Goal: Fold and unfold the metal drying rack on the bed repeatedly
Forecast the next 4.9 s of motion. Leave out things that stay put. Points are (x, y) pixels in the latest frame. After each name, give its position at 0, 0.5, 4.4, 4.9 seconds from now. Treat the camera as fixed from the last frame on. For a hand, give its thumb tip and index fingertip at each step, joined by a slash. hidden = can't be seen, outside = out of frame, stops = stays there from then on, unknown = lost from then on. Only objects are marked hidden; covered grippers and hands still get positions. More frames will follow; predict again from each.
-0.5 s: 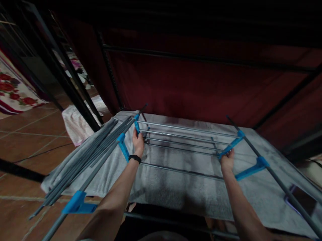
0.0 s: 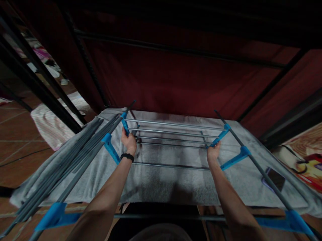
gray metal rod: hidden hidden (89, 123) (96, 116)
left hand: (132, 135)/(126, 125) (135, 146)/(129, 138) (94, 127)/(92, 130) unknown

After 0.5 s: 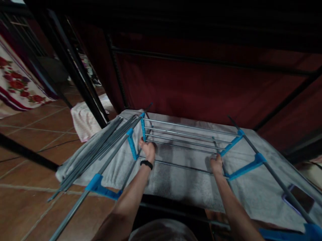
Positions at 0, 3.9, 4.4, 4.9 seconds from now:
gray metal rod: hidden (115, 119) (122, 114) (132, 107)
left hand: (149, 143)/(144, 136) (118, 123)/(116, 125) unknown
right hand: (210, 159)/(213, 155) (203, 163)/(204, 158) stops

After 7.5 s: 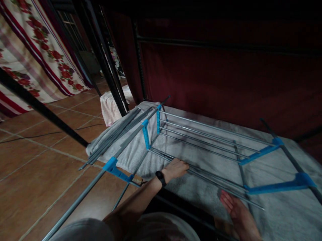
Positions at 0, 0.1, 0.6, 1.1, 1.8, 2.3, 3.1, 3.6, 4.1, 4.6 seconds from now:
gray metal rod: (194, 174) (193, 175) (187, 172) (188, 173) (194, 180) stops
left hand: (186, 172)/(185, 171) (186, 175)/(184, 173) (184, 173)/(184, 174) (185, 172)/(184, 170) (148, 152)/(149, 149) stops

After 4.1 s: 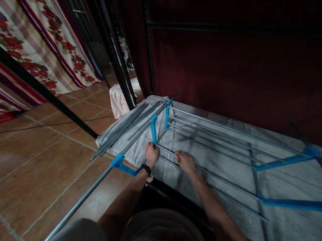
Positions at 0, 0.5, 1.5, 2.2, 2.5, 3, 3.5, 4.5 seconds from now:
gray metal rod: (203, 182) (202, 181) (202, 180) (201, 180) (199, 179) (198, 176) (198, 176) (202, 176)
left hand: (156, 147)/(156, 147) (156, 147)/(156, 147) (156, 147)/(156, 146) (156, 147)/(156, 146) (157, 146)/(156, 147) (157, 146)/(155, 147) (157, 145)/(156, 147) (158, 144)/(158, 141)
right hand: (177, 157)/(175, 155) (176, 157)/(176, 155) (181, 159)/(183, 161) (181, 159)/(182, 160) (187, 162)/(188, 162) (189, 162)/(191, 163) (189, 162)/(191, 162) (184, 168)/(183, 166)

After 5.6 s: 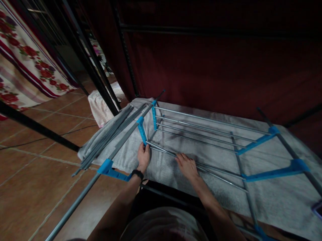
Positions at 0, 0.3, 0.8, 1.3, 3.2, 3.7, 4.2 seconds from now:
gray metal rod: (190, 164) (190, 163) (191, 163) (191, 163) (187, 158) stops
right hand: (177, 159)/(176, 156) (177, 159)/(176, 156) (177, 158)/(176, 155) (178, 158)/(177, 155) (200, 165)/(196, 158) (209, 169)/(203, 160) (212, 168)/(206, 157)

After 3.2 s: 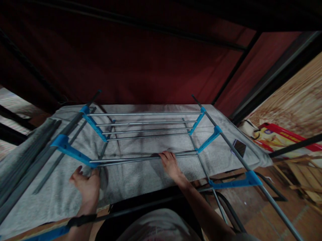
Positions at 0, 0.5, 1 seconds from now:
right hand: (163, 160)/(158, 155) (172, 159)/(166, 153) (174, 157)/(166, 150)

